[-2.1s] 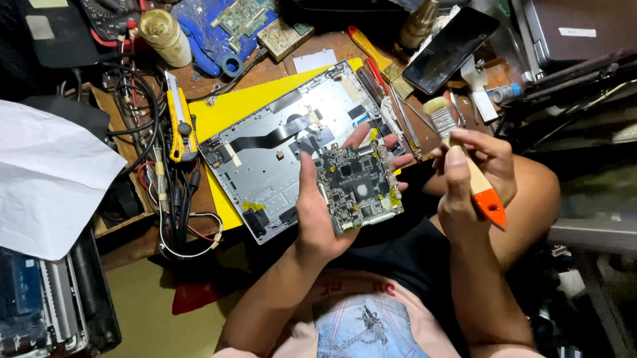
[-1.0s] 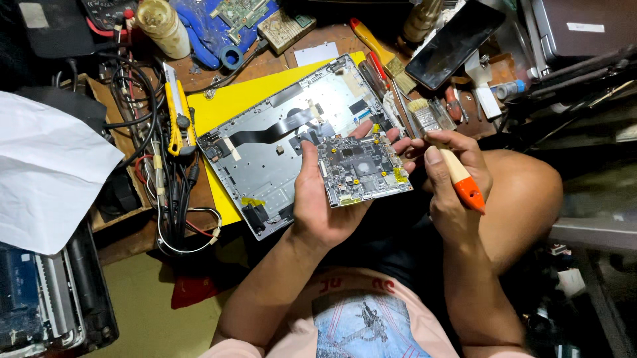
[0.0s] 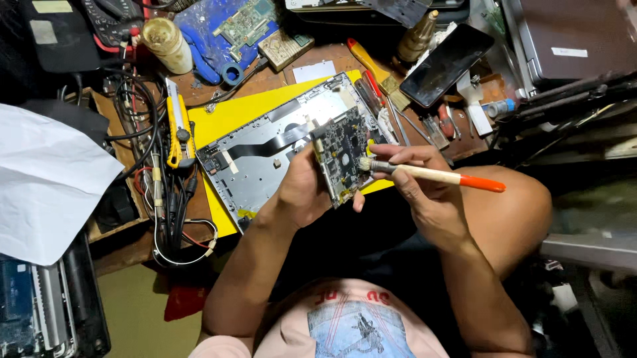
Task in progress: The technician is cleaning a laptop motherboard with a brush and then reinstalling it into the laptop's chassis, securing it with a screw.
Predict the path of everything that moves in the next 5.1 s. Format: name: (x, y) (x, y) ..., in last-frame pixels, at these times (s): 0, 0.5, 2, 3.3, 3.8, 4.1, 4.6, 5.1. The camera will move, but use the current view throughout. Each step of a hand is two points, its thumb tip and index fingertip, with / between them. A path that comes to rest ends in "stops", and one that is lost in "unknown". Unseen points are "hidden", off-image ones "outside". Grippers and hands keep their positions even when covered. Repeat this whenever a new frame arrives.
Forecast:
small black laptop motherboard: (343, 157) (343, 164) (324, 167) (323, 175) (320, 179) (320, 163) (324, 133) (334, 114)
wooden paintbrush with orange-tipped handle: (432, 174) (435, 169) (409, 216) (380, 254) (391, 222) (393, 212) (412, 154) (408, 180)
left hand: (336, 130)/(374, 138) (290, 209)/(326, 108) (255, 163)/(352, 130) (268, 165)/(352, 149) (269, 164)/(346, 145) (269, 146)/(348, 129) (269, 112)/(349, 91) (273, 94)/(366, 79)
right hand: (396, 170)/(395, 162) (411, 160)/(407, 157) (362, 193)/(363, 175) (346, 236)/(328, 211) (345, 199)/(339, 184) (344, 188)/(337, 173) (357, 136)/(353, 124) (369, 167)/(345, 149)

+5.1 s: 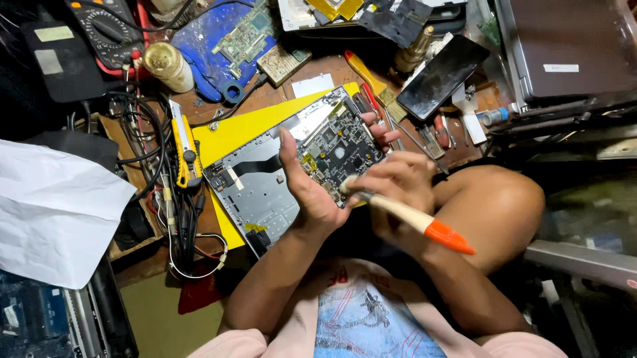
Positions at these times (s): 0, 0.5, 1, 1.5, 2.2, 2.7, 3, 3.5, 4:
small black laptop motherboard: (338, 152) (335, 152) (334, 154) (331, 153) (334, 153) (321, 157) (345, 161) (359, 173) (364, 175)
wooden paintbrush with orange-tipped handle: (407, 216) (396, 245) (419, 222) (439, 191) (409, 227) (466, 165) (444, 156) (474, 171) (444, 166)
left hand: (280, 134)/(368, 120) (276, 132)/(369, 117) (270, 134)/(369, 121) (270, 136)/(362, 116) (271, 141)/(364, 119) (260, 150)/(346, 116) (305, 179)/(358, 104) (308, 168)/(372, 120) (323, 170)/(366, 156)
right hand: (372, 206)/(349, 182) (358, 228)/(339, 204) (375, 196)/(364, 179) (391, 178)/(383, 153) (372, 196)/(358, 180) (405, 154)/(404, 144) (393, 162)/(387, 153) (399, 156)/(400, 143) (390, 171)/(385, 134)

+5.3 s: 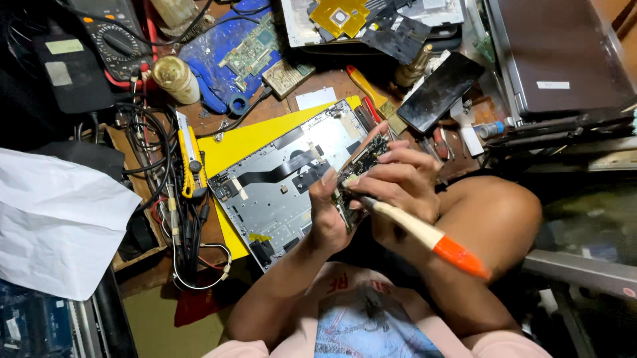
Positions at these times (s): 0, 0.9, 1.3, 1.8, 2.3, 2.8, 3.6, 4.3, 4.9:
small black laptop motherboard: (360, 177) (365, 187) (366, 178) (362, 191) (361, 202) (362, 187) (294, 195) (316, 189) (329, 186)
wooden paintbrush with orange-tipped handle: (416, 228) (428, 213) (411, 272) (421, 248) (437, 222) (408, 283) (408, 139) (403, 131) (403, 131)
left hand: (322, 176)/(377, 130) (337, 177)/(378, 137) (333, 174)/(375, 140) (332, 165)/(391, 142) (334, 179)/(389, 146) (326, 179)/(374, 134) (245, 187)/(300, 152) (262, 187)/(268, 177) (280, 175)/(315, 154)
right hand: (353, 212)/(350, 186) (368, 187)/(366, 166) (352, 228)/(347, 216) (361, 213)/(355, 196) (370, 189)/(367, 171) (343, 239)/(337, 220) (405, 166)/(417, 150) (355, 192)/(345, 179) (402, 161)/(387, 142)

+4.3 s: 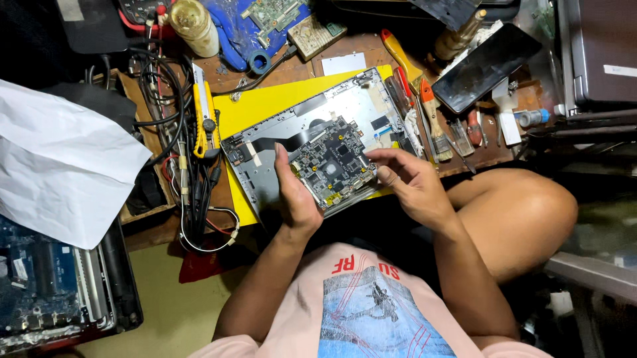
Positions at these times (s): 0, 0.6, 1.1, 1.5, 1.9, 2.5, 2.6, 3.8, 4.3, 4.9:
small black laptop motherboard: (332, 162) (348, 160) (372, 160) (377, 165) (382, 190) (380, 195) (384, 193) (392, 195) (390, 185) (392, 202)
crumpled white tissue: (412, 125) (413, 121) (435, 121) (390, 149) (399, 149) (416, 148) (418, 148) hidden (418, 145) hidden
left hand: (277, 155)/(283, 145) (297, 142)/(337, 123) (321, 140)/(370, 124) (336, 144)/(388, 129) (362, 165)/(411, 157) (346, 182)/(351, 167) (344, 186)/(349, 167) (362, 172)/(402, 160) (360, 155)/(393, 137) (372, 157)/(440, 158)
right hand: (376, 169)/(367, 154) (431, 141)/(417, 118) (440, 119)/(445, 114) (398, 153)/(394, 145) (419, 139)/(414, 88) (432, 134)/(450, 59) (441, 123)/(469, 53) (437, 149)/(458, 61) (407, 151)/(421, 126) (398, 171)/(378, 126)

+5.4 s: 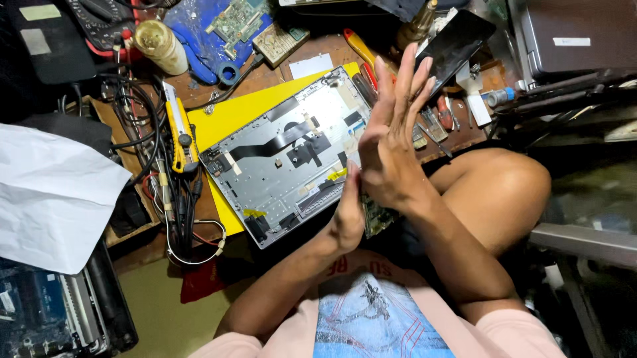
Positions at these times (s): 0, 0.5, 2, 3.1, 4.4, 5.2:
small black laptop motherboard: (376, 207) (369, 221) (295, 176) (299, 147) (330, 157) (358, 128)
left hand: (346, 179)/(353, 161) (403, 130)/(387, 123) (231, 168)/(283, 137) (290, 156)/(290, 157) (312, 171)/(312, 153) (330, 157)/(326, 141)
right hand: (375, 133)/(385, 59) (351, 185)/(356, 77) (339, 194)/(333, 150) (371, 143)/(372, 121) (347, 199)/(350, 148) (396, 144)/(380, 142)

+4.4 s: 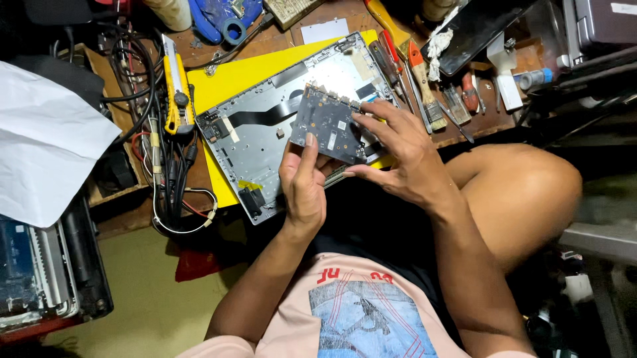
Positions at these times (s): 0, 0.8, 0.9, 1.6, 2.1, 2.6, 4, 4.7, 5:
small black laptop motherboard: (333, 124) (367, 96) (366, 96) (369, 96) (376, 93) (371, 94) (376, 170) (356, 89) (350, 74)
left hand: (311, 138)/(315, 121) (334, 126)/(331, 108) (335, 126)/(331, 107) (352, 136)/(332, 106) (319, 123)/(324, 118) (286, 97)/(250, 59) (369, 139)/(374, 132) (327, 89)/(317, 84) (325, 73)/(312, 70)
right hand: (349, 174)/(357, 115) (409, 116)/(392, 114) (408, 115)/(393, 115) (410, 115)/(392, 113) (418, 115)/(400, 111) (413, 115)/(391, 112) (398, 121)/(390, 128) (452, 99)/(422, 104) (446, 102)/(416, 107)

